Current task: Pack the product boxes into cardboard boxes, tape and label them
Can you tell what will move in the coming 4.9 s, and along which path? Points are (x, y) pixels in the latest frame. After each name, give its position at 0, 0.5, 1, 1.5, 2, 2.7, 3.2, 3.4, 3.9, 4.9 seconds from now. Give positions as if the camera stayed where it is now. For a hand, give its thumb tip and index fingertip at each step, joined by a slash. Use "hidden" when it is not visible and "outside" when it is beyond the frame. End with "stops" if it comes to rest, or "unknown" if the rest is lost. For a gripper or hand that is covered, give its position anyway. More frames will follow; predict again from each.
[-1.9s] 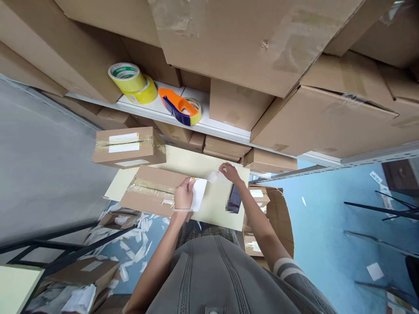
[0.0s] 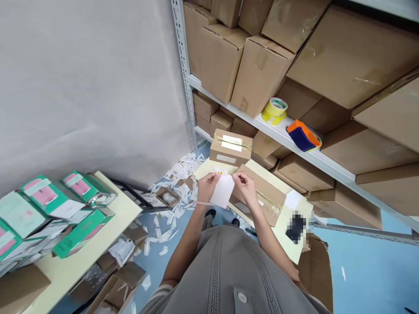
white adhesive shipping label: (223, 190) (235, 182) (276, 187) (290, 192) (295, 193) (292, 200) (288, 202) (287, 201) (286, 198) (294, 185)
left hand: (221, 174)/(223, 176) (226, 174)/(230, 172) (274, 192)/(277, 186) (289, 196)/(293, 191) (297, 195)/(299, 194) (295, 195)/(298, 196) (291, 193)/(291, 197) (290, 191)/(289, 197) (289, 192)/(290, 193) (248, 164)/(249, 169)
right hand: (233, 176)/(232, 180) (250, 179)/(247, 182) (284, 191)/(276, 190) (298, 196)/(291, 194) (304, 196)/(296, 195) (301, 195)/(294, 197) (297, 194)/(292, 198) (295, 194)/(290, 198) (297, 193)/(289, 194) (313, 199)/(308, 202)

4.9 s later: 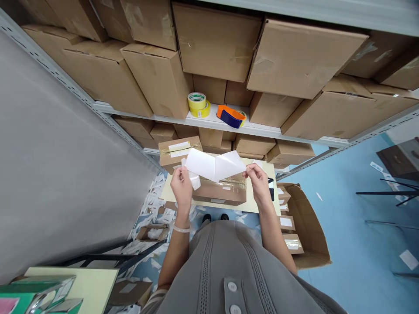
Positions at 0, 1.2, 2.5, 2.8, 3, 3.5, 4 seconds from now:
white adhesive shipping label: (230, 165) (221, 192) (82, 258) outside outside outside (44, 271)
white label backing paper: (200, 164) (213, 173) hidden hidden hidden hidden hidden
left hand: (185, 168)/(190, 171) (213, 176)/(216, 180) unknown
right hand: (247, 169)/(246, 172) (237, 172)/(228, 175) (69, 255)/(89, 242) outside outside outside (39, 252)/(59, 243)

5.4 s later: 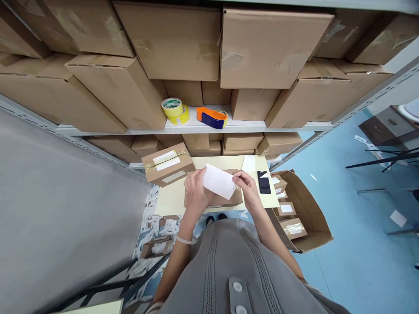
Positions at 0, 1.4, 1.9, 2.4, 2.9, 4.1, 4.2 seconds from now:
white adhesive shipping label: (219, 181) (213, 185) stops
left hand: (214, 186)/(206, 169) (200, 189)/(200, 193) (200, 191)/(200, 194) (200, 191)/(199, 194) (199, 192)/(196, 190) (184, 202)/(182, 196) (185, 207)/(186, 202)
right hand: (234, 178)/(234, 181) (221, 178)/(223, 180) (220, 180)/(222, 181) (220, 180)/(221, 178) (225, 179)/(226, 177) (244, 193)/(246, 185) (247, 197)/(244, 192)

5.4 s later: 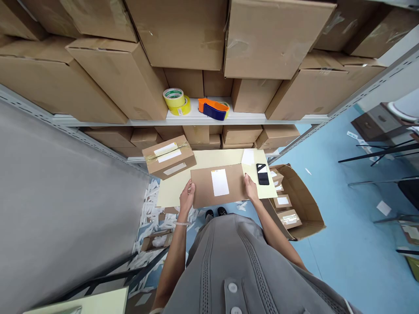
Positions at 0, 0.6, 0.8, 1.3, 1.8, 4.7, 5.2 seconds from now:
long taped cardboard box: (219, 184) (222, 182) (222, 186) (221, 192) (223, 192) (279, 195) (279, 195)
white adhesive shipping label: hidden (220, 167) (222, 181) (223, 191) (224, 190) (280, 190) (280, 190)
left hand: (193, 184)/(191, 180) (194, 193)/(195, 188) (190, 200)/(196, 198) (198, 202)/(198, 198) (201, 205)/(200, 200) (148, 166)/(142, 167) unknown
right hand: (246, 175)/(244, 174) (254, 184)/(249, 184) (257, 194)/(251, 193) (254, 197)/(250, 195) (254, 195)/(250, 192) (181, 150)/(189, 145) (187, 153)/(190, 151)

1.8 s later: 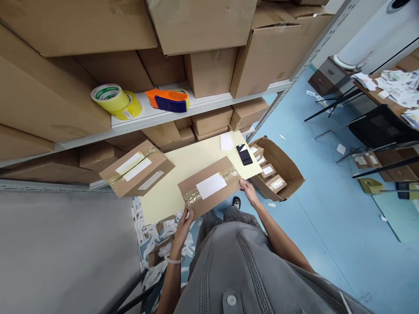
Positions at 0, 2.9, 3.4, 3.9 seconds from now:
long taped cardboard box: (211, 188) (264, 170) stops
smaller taped cardboard box with white labels: (137, 169) (134, 170) (137, 170) (167, 170)
white adhesive shipping label: (211, 185) (263, 165) stops
left hand: (192, 210)/(190, 204) (112, 191)/(107, 194) unknown
right hand: (241, 180)/(237, 178) (148, 159)/(157, 150) (157, 160)/(161, 156) (192, 162)/(193, 156)

